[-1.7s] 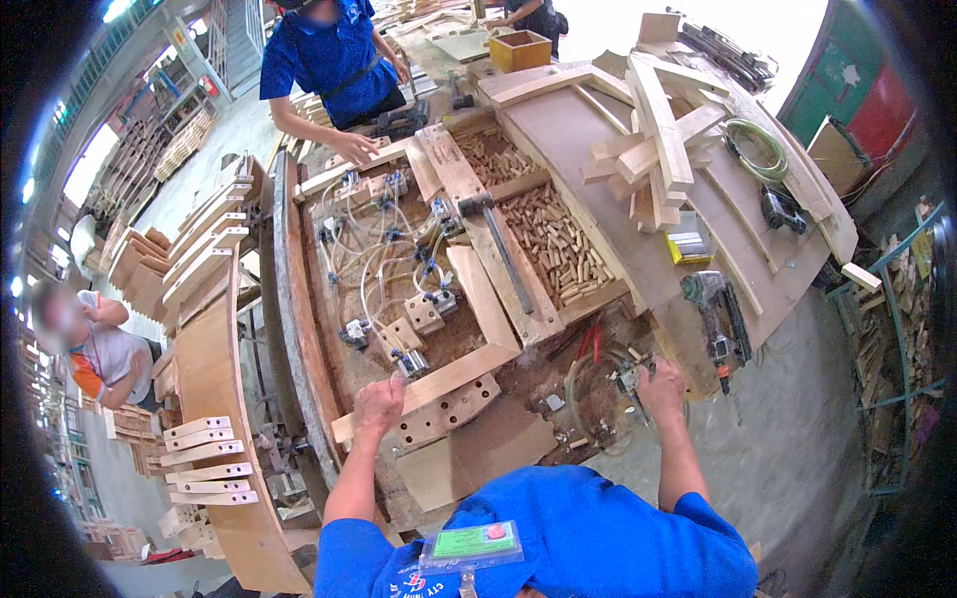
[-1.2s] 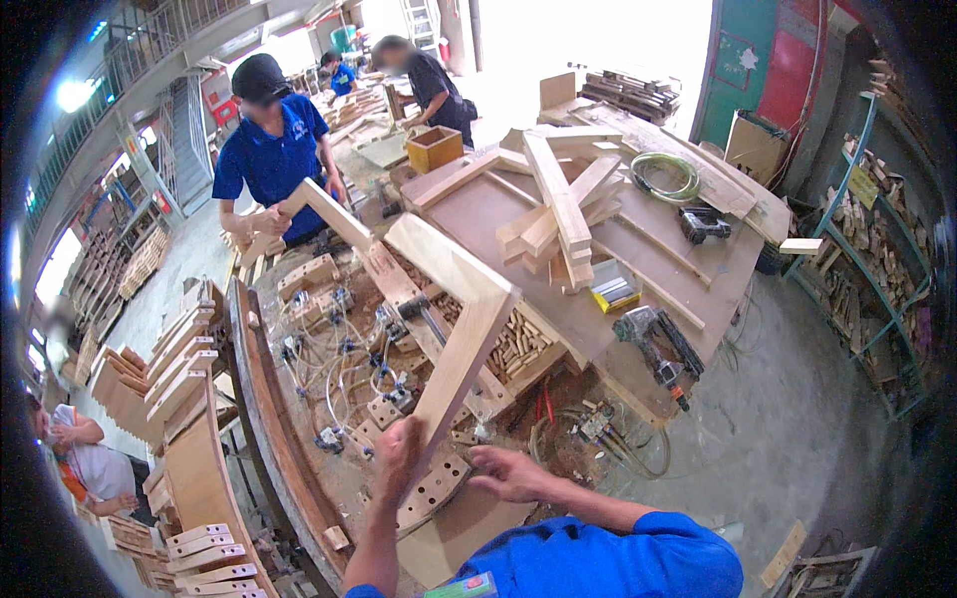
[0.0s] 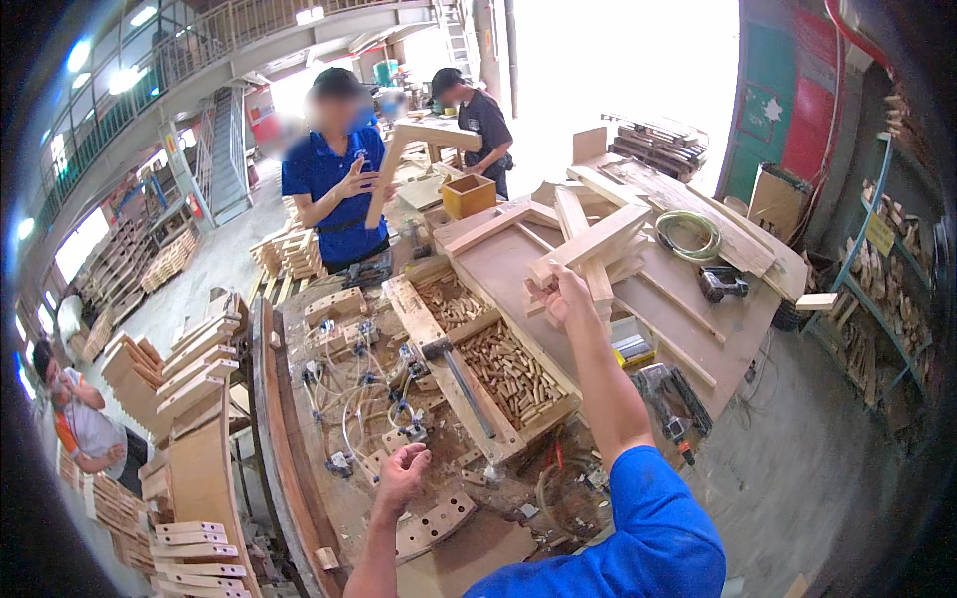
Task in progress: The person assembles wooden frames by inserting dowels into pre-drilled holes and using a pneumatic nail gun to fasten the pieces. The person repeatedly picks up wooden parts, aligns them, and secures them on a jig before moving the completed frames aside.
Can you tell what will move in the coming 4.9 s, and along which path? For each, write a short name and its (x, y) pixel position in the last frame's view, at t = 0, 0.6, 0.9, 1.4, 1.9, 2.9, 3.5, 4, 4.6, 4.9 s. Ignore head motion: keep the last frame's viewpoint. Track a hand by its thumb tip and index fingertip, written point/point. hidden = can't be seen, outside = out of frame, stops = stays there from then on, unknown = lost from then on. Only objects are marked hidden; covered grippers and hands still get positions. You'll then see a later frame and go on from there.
L-shaped wooden frame: (606, 233) (578, 247) stops
long drilled wooden piece: (202, 589) (202, 589) (202, 589) outside (430, 597) (455, 597) stops
short drilled wooden piece: (202, 579) (202, 579) (202, 579) outside (426, 582) (452, 580) stops
wooden dowel: hidden hidden hidden hidden (510, 394) (488, 534) (483, 537) hidden hidden hidden
wooden dowel: hidden hidden hidden hidden hidden hidden hidden (508, 401) (492, 499) (493, 529)
left hand: (426, 452)/(425, 447) (392, 541)/(388, 536) (245, 596)/(237, 585) outside/(220, 593) (453, 586)/(421, 564) (478, 571)/(455, 551) stops
right hand: (549, 259)/(545, 263) (560, 355)/(556, 347) (539, 421)/(537, 415) (522, 472)/(520, 463) (512, 395)/(515, 391) (493, 532)/(491, 528) (485, 539)/(493, 532) (501, 399)/(510, 399) (497, 493)/(495, 489) (496, 526)/(497, 522)

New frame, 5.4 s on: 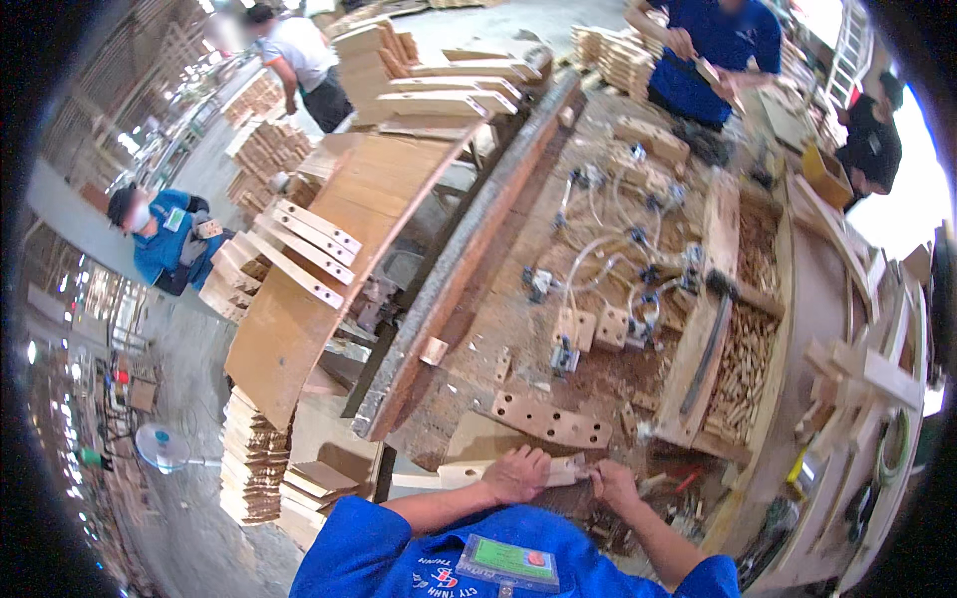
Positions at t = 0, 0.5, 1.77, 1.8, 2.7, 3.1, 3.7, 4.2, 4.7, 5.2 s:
long drilled wooden piece: (493, 478) (496, 480) (469, 462) (467, 462) (562, 490) (497, 509) (520, 446) (574, 404) (556, 396) (549, 394)
short drilled wooden piece: (501, 468) (505, 470) (589, 501) (589, 501) (633, 541) (561, 578) (573, 540) (727, 305) (665, 357) (662, 357)
left hand: (545, 472)/(543, 464) (549, 483)/(542, 462) (495, 487)/(467, 415) (493, 488)/(466, 417) (549, 524)/(557, 446) (494, 561)/(520, 495) (510, 502)/(540, 444) (529, 437)/(543, 387) (509, 402)/(530, 375) (487, 402)/(512, 374)
right hand: (589, 473)/(592, 471) (601, 474)/(605, 474) (580, 512)/(620, 433) (580, 515)/(619, 440) (614, 544)/(669, 492) (564, 568)/(618, 524) (575, 520)/(643, 482) (686, 376)/(699, 381) (616, 453)/(629, 450) (656, 428)/(669, 424)

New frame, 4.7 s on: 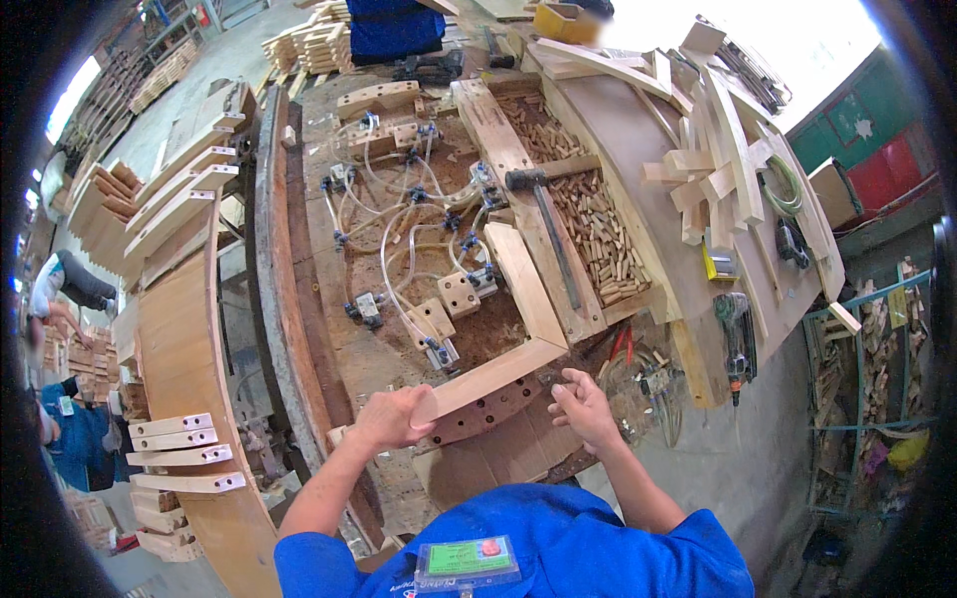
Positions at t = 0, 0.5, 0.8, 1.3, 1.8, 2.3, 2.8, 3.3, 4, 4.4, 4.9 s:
left hand: (435, 426)/(428, 390) (418, 441)/(414, 402) (396, 439)/(403, 407) (401, 437)/(406, 409) (402, 434)/(404, 407) (369, 319)/(361, 315) (369, 315)/(361, 313) (363, 314)/(357, 309) (472, 430)/(466, 427) (485, 431)/(475, 433) (486, 432)/(473, 434)
right hand: (554, 388)/(561, 373) (567, 341)/(574, 327) (572, 296)/(586, 279) (525, 309)/(575, 256) (528, 305)/(574, 251) (529, 307)/(574, 252) (527, 309)/(572, 253) (623, 311)/(653, 296) (684, 360)/(682, 363) stops

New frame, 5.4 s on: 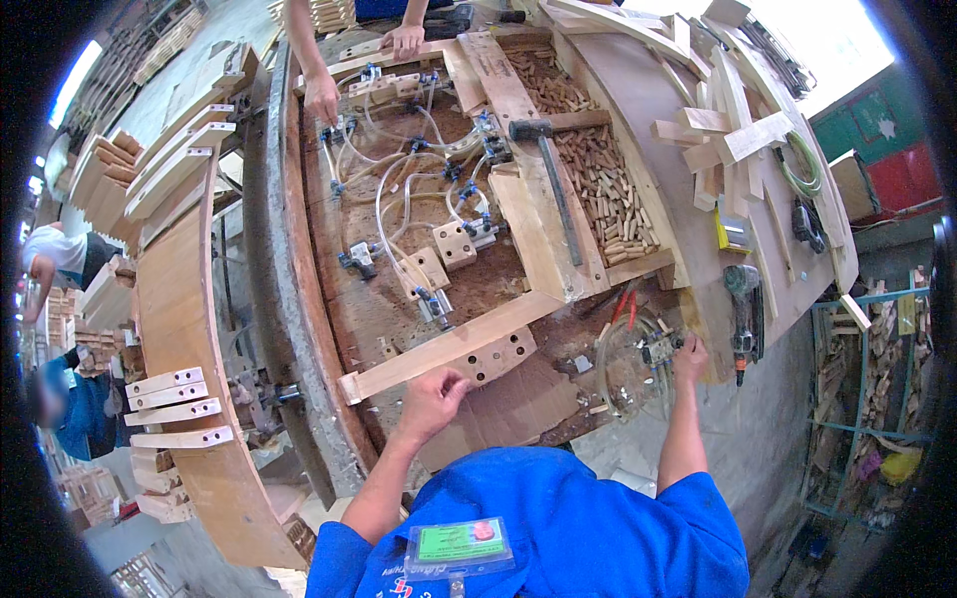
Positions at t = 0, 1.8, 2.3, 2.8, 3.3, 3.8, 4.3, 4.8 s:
pneumatic nail gun: (745, 308) (745, 308) (740, 304) (751, 302) (637, 322) (598, 309) stops
left hand: (463, 380)/(455, 377) (383, 333)/(369, 320) (431, 377)/(424, 367) (529, 370)/(521, 357) (605, 363)/(590, 342) (581, 344)/(571, 332) stops
right hand: (688, 328)/(687, 329) (680, 329)/(683, 332) (726, 316)/(745, 310) (743, 302)/(755, 299) (639, 333)/(631, 330) (607, 286)/(570, 306) stops

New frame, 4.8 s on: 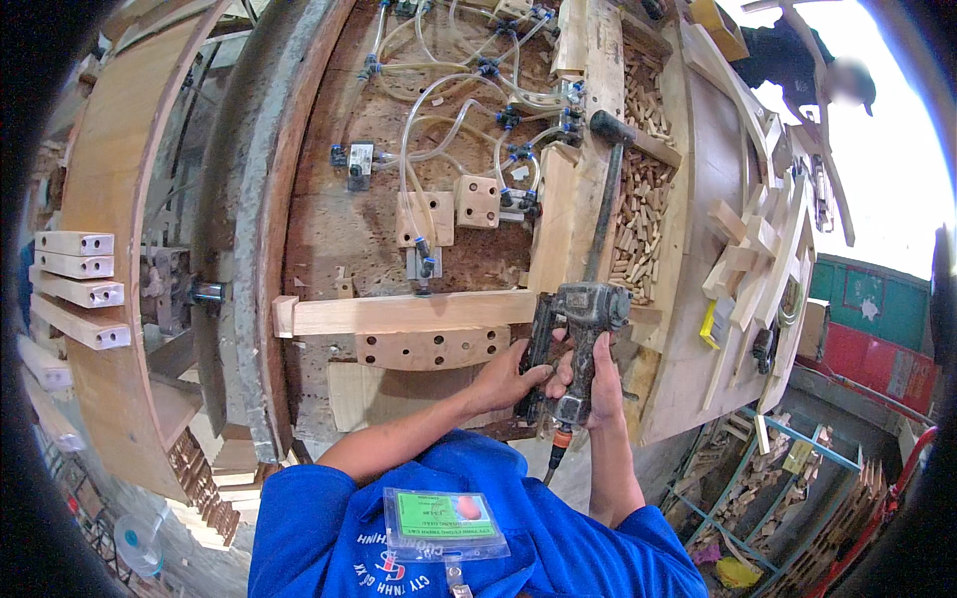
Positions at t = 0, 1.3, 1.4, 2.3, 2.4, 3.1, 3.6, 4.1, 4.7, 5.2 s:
long drilled wooden piece: (416, 312) (416, 312) (416, 312) (432, 308) (430, 308) (447, 311) (707, 324) (818, 313) (803, 272) (801, 287)
short drilled wooden piece: (555, 218) (555, 218) (555, 218) (546, 226) (547, 226) (554, 229) (760, 199) (835, 236) hidden hidden
pneumatic nail gun: (576, 341) (687, 370) (692, 379) (684, 385) stops
left hand: (546, 370)/(541, 347) (364, 168)/(355, 160) (365, 173)/(357, 162) (397, 298)/(380, 291) (401, 299)/(382, 290) (403, 307)/(372, 303) (619, 358)/(610, 322) (603, 294)/(611, 253) (495, 298)/(490, 266) (333, 374)/(326, 347)
right hand: (608, 335)/(559, 335) (682, 374)/(702, 376) (687, 380)/(707, 380) (610, 387)/(628, 381) (609, 387)/(629, 381) (611, 396)/(632, 389) (488, 379)/(516, 330) (777, 276)/(769, 262) (769, 234)/(759, 226) (717, 283)/(707, 269)

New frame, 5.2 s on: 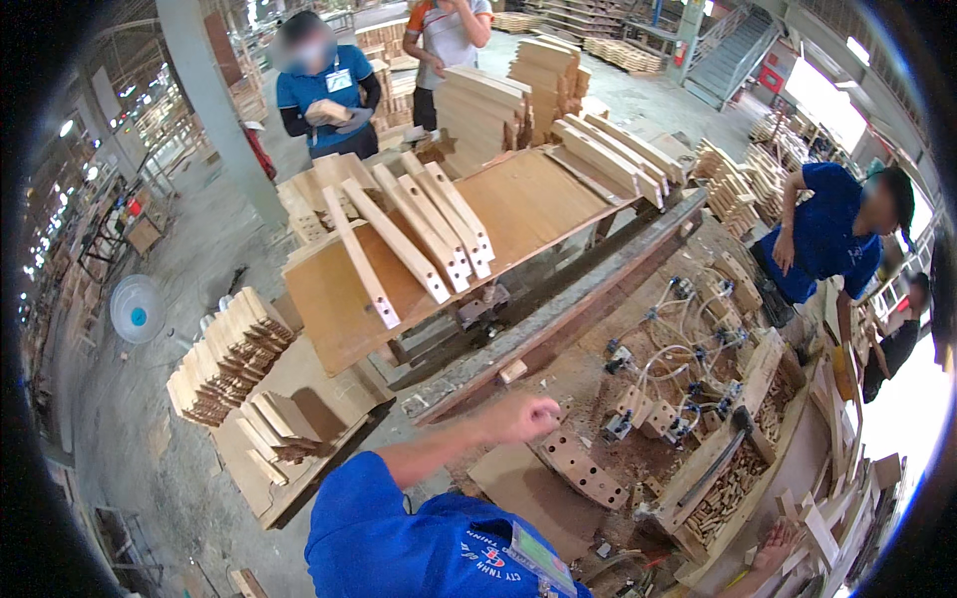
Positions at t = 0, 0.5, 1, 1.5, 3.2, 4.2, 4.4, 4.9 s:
pair of drilled wooden pieces: (419, 224) (419, 224) (434, 228) (522, 286) (532, 494) stops
wooden dowel: hidden hidden hidden hidden hidden (703, 508) (617, 530) (580, 532)
left hand: (553, 424)/(556, 413) (388, 237)/(393, 223) (426, 224)/(442, 214) (466, 281)/(490, 265) (522, 508)/(537, 494) stops
right hand: (763, 536)/(760, 528) (731, 551)/(727, 539) (702, 564)/(700, 561) (692, 546)/(689, 543) (573, 535)/(570, 534) (702, 512)/(702, 511) (622, 534)/(623, 532) (582, 535)/(584, 536)

